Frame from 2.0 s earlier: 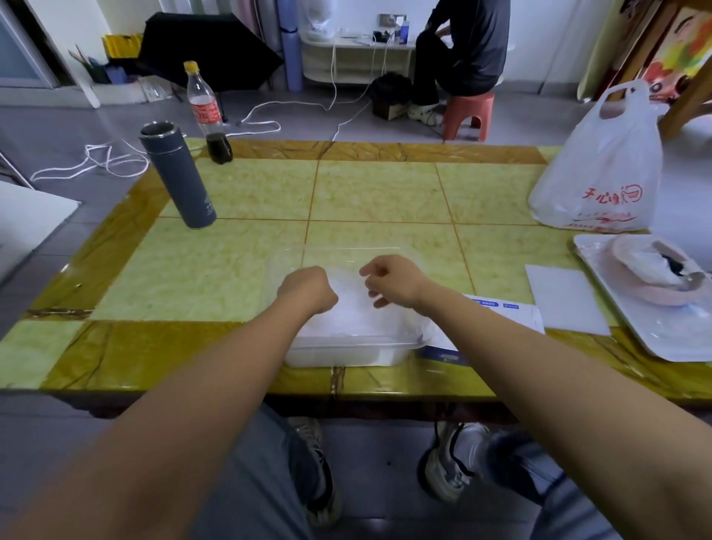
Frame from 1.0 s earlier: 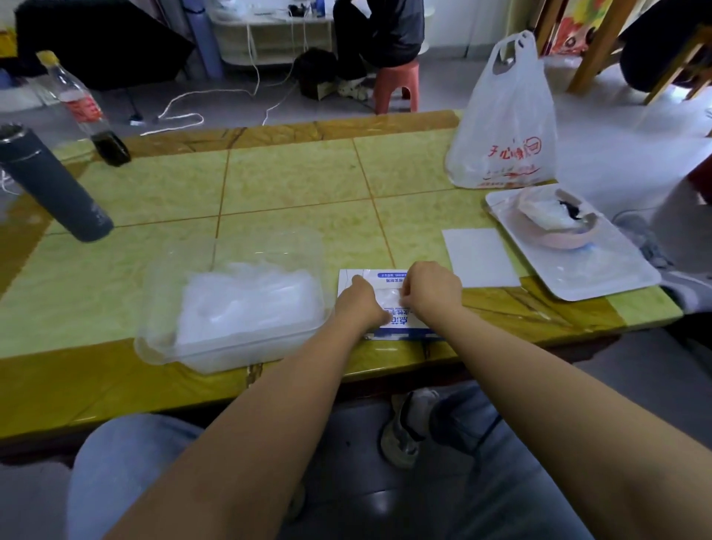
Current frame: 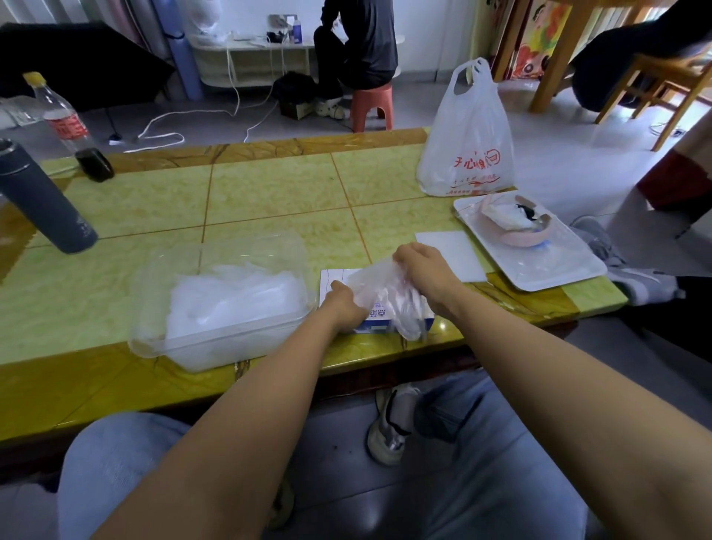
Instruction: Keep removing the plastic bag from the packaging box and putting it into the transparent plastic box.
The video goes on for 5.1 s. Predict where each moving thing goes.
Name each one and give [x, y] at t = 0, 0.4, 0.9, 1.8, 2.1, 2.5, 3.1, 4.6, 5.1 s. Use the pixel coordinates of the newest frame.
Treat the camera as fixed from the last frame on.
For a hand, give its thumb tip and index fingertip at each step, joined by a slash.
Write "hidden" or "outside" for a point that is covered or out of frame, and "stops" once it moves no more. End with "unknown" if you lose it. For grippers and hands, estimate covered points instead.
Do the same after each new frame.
clear plastic glove: [392, 294] [373, 271] [266, 306] [229, 305] [213, 305] [224, 280] [242, 301] hidden hidden
left hand: [368, 306]/[334, 287] [342, 232]/[361, 260] [258, 284]/[263, 283] [202, 293]/[206, 295] [192, 266]/[198, 269] [226, 276]/[219, 254] [223, 311]/[228, 295] [359, 300]/[345, 281] [362, 307]/[330, 272]
right hand: [394, 254]/[400, 263] [388, 243]/[393, 240] [276, 255]/[268, 262] [257, 253]/[247, 231] [234, 274]/[244, 272] [271, 276]/[263, 282] [254, 314]/[258, 302] [386, 290]/[383, 283] [373, 272]/[374, 281]

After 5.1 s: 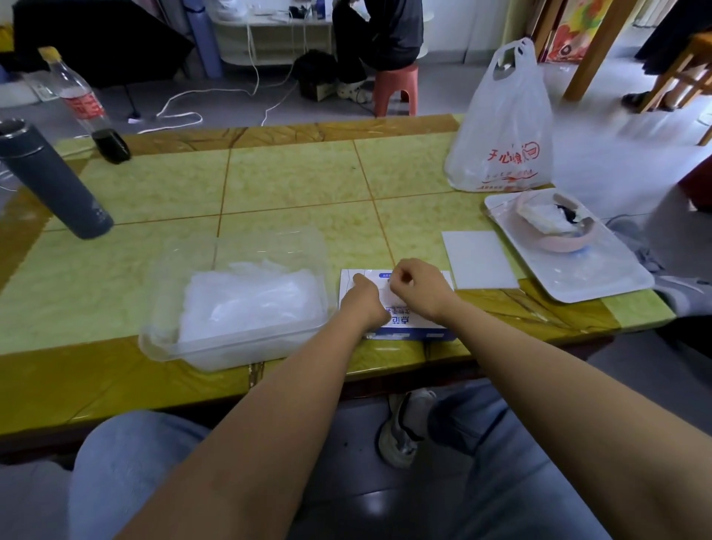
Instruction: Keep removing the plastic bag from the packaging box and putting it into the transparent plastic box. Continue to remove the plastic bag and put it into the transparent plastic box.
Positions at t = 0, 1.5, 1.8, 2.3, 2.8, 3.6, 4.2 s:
clear plastic glove: [388, 292] [372, 272] [286, 314] [229, 274] [250, 279] [253, 299] [258, 299]
left hand: [383, 312]/[350, 272] [343, 259]/[339, 257] [257, 287]/[279, 273] [203, 238]/[205, 275] [196, 273]/[196, 237] [244, 334]/[247, 307] [238, 328]/[232, 295]
right hand: [397, 275]/[398, 286] [394, 255]/[374, 241] [303, 217]/[301, 227] [282, 237]/[285, 235] [303, 269]/[292, 261] [262, 307]/[264, 298] [275, 311]/[290, 296]

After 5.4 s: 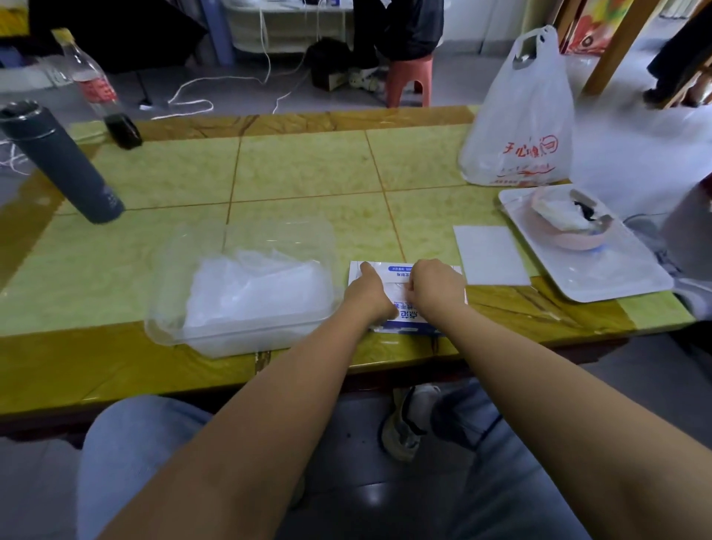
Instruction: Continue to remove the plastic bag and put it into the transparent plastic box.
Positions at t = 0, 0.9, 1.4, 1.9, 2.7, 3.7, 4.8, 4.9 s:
clear plastic glove: hidden hidden hidden [397, 283] [427, 262] [291, 288] [254, 284] [258, 286]
left hand: [392, 311]/[362, 265] [394, 315]/[371, 274] [395, 315]/[372, 277] [396, 315]/[372, 275] [388, 312]/[386, 316] [275, 280]/[260, 263] [223, 280]/[229, 262] [217, 269]/[232, 242]
right hand: [422, 283]/[418, 281] [414, 292]/[416, 285] [397, 293]/[397, 301] [406, 267]/[411, 274] [447, 229]/[423, 230] [330, 275]/[330, 263] [271, 298]/[268, 293] [271, 299]/[269, 293]

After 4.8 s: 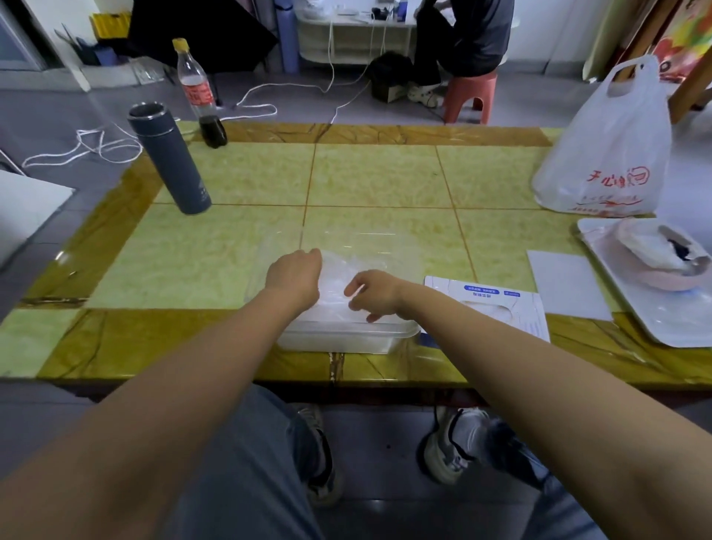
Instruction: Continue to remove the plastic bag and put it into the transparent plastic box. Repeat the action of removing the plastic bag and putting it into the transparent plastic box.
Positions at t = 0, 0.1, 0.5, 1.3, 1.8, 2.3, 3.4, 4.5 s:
clear plastic glove: hidden hidden hidden hidden hidden hidden [510, 293] [332, 288]
left hand: [309, 280]/[314, 263] [306, 270]/[321, 245] [315, 319]/[300, 277] [423, 244]/[417, 251] [469, 331]/[444, 299] [470, 331]/[444, 298] [500, 254]/[497, 296] [324, 257]/[325, 268]
right hand: [352, 303]/[347, 297] [352, 304]/[347, 298] [360, 309]/[367, 286] [439, 248]/[432, 256] [494, 310]/[491, 313] [493, 299]/[493, 309] [504, 280]/[518, 279] [365, 267]/[354, 247]

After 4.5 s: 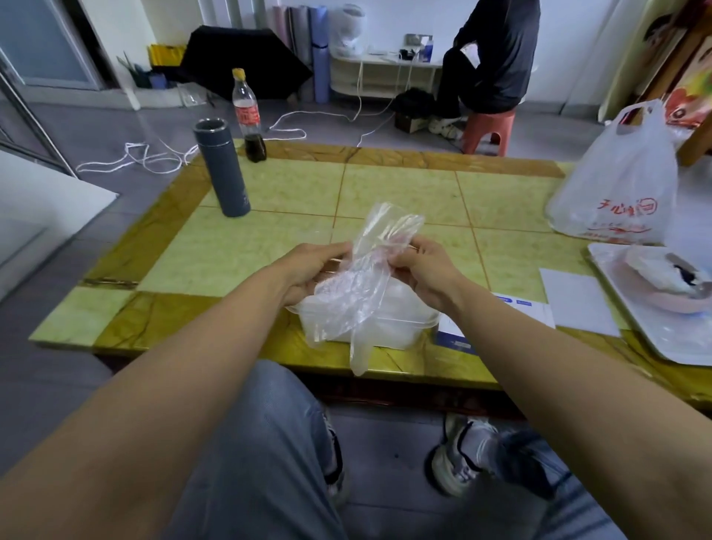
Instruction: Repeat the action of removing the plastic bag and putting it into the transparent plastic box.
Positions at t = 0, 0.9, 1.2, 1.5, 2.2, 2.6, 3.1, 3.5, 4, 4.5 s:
clear plastic glove: hidden hidden hidden hidden hidden hidden hidden hidden [480, 316] [506, 294]
left hand: [358, 252]/[357, 262] [353, 258]/[362, 246] [356, 268]/[368, 259] [360, 274]/[367, 255] [359, 284]/[359, 293] [333, 313]/[321, 276] [398, 253]/[396, 255] [479, 310]/[470, 296] [481, 332]/[455, 302] [474, 327]/[451, 301]
right hand: [392, 264]/[384, 246] [402, 245]/[411, 215] [385, 277]/[373, 275] [371, 309]/[361, 291] [377, 291]/[381, 275] [379, 316]/[384, 298] [425, 253]/[414, 258] [506, 314]/[504, 324] [485, 313]/[494, 316] [512, 271]/[519, 282]

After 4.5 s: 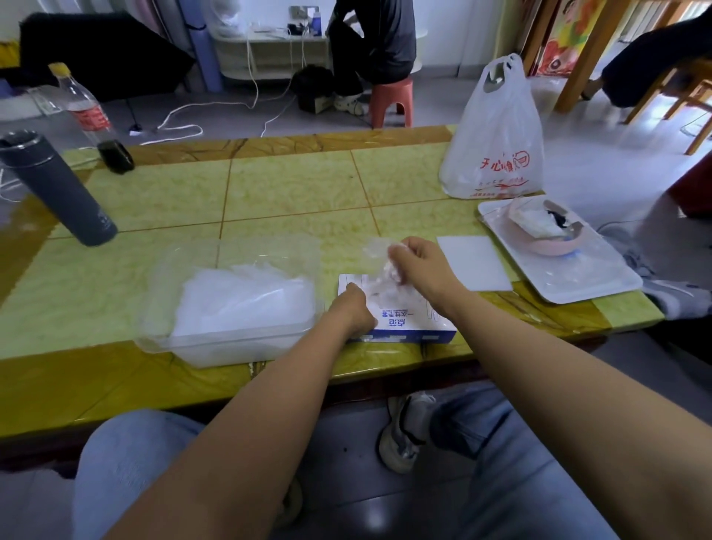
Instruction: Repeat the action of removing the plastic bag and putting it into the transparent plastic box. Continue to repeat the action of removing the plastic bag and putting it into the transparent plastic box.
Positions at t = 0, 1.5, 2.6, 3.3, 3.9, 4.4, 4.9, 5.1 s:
clear plastic glove: [389, 278] [243, 275] [250, 297] [250, 300] hidden hidden hidden hidden
left hand: [373, 315]/[350, 292] [221, 244]/[226, 254] [252, 329]/[237, 313] [243, 314]/[228, 312] [383, 270]/[383, 271] [383, 320]/[360, 295] [382, 319]/[357, 294] [381, 319]/[354, 292]
right hand: [392, 253]/[399, 263] [254, 246]/[272, 234] [264, 323]/[270, 302] [264, 310]/[270, 301] [399, 276]/[395, 284] [402, 297]/[399, 297] [382, 297]/[398, 300] [396, 264]/[399, 274]

